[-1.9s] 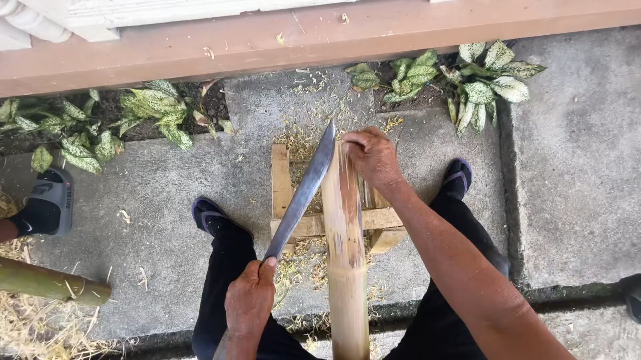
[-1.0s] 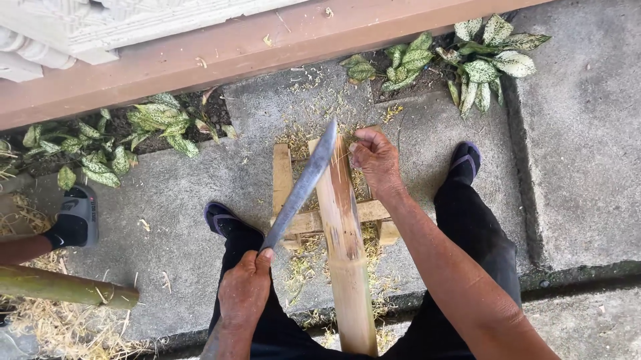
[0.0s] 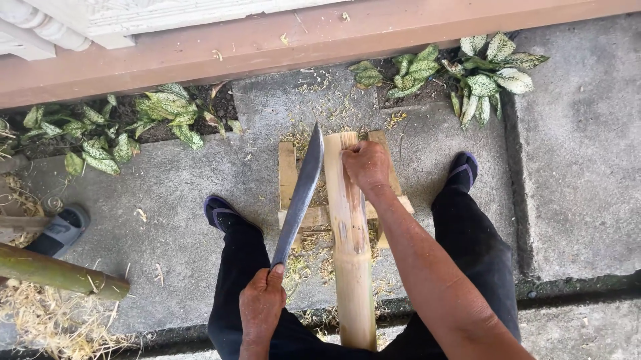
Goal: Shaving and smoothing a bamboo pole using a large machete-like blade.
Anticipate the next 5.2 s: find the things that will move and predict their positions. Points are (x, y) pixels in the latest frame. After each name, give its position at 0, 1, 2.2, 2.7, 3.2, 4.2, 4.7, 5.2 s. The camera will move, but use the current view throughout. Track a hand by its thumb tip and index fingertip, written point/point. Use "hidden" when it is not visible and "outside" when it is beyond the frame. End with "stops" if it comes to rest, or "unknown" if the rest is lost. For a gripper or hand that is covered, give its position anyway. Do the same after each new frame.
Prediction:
machete with long wooden handle: (296, 210) (295, 209) (286, 211) (299, 213) (292, 190) (272, 164) (271, 208) (278, 212)
left hand: (281, 265)/(283, 286) (261, 259)/(250, 267) (261, 270)/(262, 282) (278, 272)/(280, 281) (272, 215)/(260, 223) (263, 217)/(268, 227) (264, 266)/(271, 271) (274, 268)/(279, 272)
right hand: (346, 153)/(348, 161) (354, 154)/(355, 147) (348, 139)/(346, 133) (355, 137)/(358, 136) (363, 144)/(367, 141) (371, 161)/(375, 149) (362, 155)/(364, 154) (365, 135)/(366, 127)

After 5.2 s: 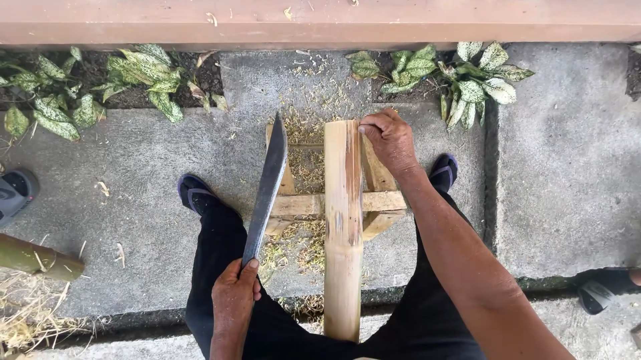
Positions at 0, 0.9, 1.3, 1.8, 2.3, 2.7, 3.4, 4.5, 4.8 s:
machete with long wooden handle: (263, 203) (267, 209) (268, 212) (267, 213) (281, 206) (281, 207) (312, 240) (318, 127) (321, 132)
left hand: (256, 262)/(261, 266) (262, 263)/(264, 265) (263, 264)/(265, 267) (263, 263)/(265, 266) (258, 254)/(256, 256) (241, 246)/(234, 256) (273, 261)/(264, 260) (301, 136)/(281, 141) (305, 140)/(282, 147)
right hand: (361, 130)/(362, 122) (356, 190)/(357, 194) (351, 137)/(351, 122) (362, 132)/(367, 133) (361, 151)/(362, 160) (365, 146)/(364, 144) (403, 198)/(407, 182) (372, 127)/(387, 112) (369, 132)/(387, 116)

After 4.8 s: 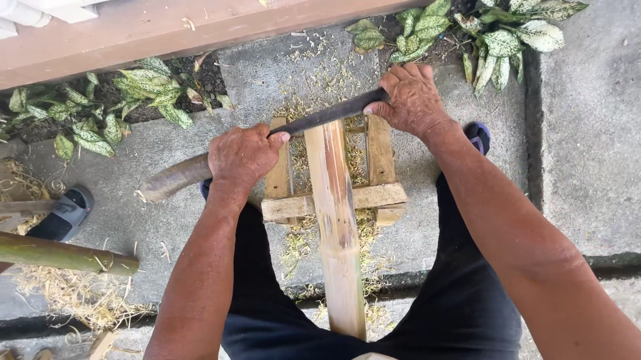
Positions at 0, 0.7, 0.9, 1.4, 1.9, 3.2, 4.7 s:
machete with long wooden handle: (309, 122) (332, 227) (329, 231) (310, 120) (314, 152) (313, 136) (315, 149)
left hand: (287, 134)/(268, 143) (312, 241)/(292, 244) (312, 247)/(294, 246) (288, 130)/(269, 141) (298, 162)/(277, 176) (292, 148)/(275, 163) (294, 159)/(274, 174)
right hand: (365, 114)/(387, 92) (388, 221)/(407, 199) (387, 225)/(405, 203) (358, 112)/(385, 102) (364, 146)/(388, 130) (360, 126)/(384, 109) (366, 136)/(389, 119)

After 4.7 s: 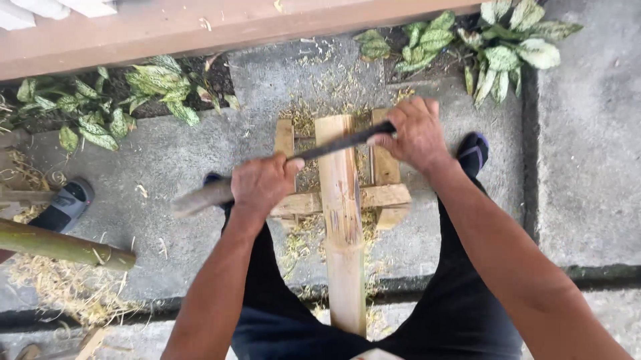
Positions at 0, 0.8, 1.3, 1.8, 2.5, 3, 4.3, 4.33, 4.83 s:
machete with long wooden handle: (320, 151) (330, 192) (335, 217) (333, 233) (324, 209) (320, 176) (287, 214) (278, 218) (239, 235)
left hand: (300, 160)/(280, 174) (309, 201)/(290, 209) (314, 228)/(296, 231) (312, 241)/(292, 247) (304, 216)/(285, 220) (298, 187)/(282, 194) (274, 255)/(264, 258) (268, 260)/(260, 263) (256, 279)/(259, 285)
right hand: (370, 140)/(392, 125) (379, 190)/(394, 170) (383, 215)/(401, 194) (381, 233)/(400, 211) (371, 203)/(393, 183) (372, 170)/(396, 155) (367, 209)/(383, 181) (367, 207)/(382, 177) (319, 297)/(316, 264)

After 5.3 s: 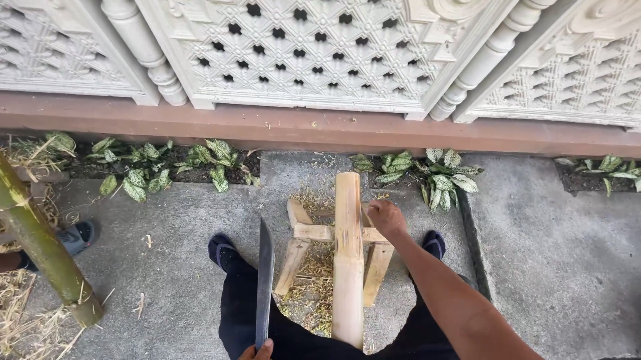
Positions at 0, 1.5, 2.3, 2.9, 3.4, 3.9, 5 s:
machete with long wooden handle: (264, 292) hidden (296, 280) (308, 268) (308, 260) (323, 273) (336, 234)

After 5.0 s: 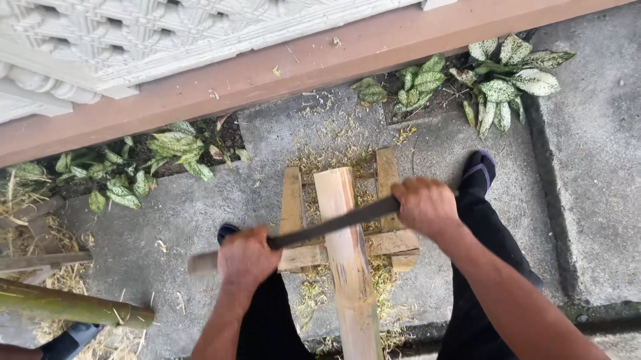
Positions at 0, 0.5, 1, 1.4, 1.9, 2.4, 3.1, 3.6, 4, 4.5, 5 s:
machete with long wooden handle: (316, 231) (308, 192) (312, 201) (315, 213) (315, 207) (323, 220) (317, 197) (258, 186) (249, 241) (241, 292) (235, 291)
left hand: (286, 234)/(263, 240) (277, 213)/(259, 213) (270, 215)/(257, 218) (275, 213)/(260, 210) (273, 209)/(262, 212) (273, 194)/(266, 189) (280, 221)/(270, 209) (244, 230)/(235, 236) unknown
right hand: (399, 193)/(399, 189) (396, 175)/(394, 173) (395, 181)/(389, 170) (393, 181)/(389, 176) (400, 173)/(398, 173) (402, 157)/(403, 159) (411, 174)/(412, 171) (349, 175)/(353, 144) (363, 160)/(366, 167) (346, 338)/(343, 303) (362, 332)/(399, 292)

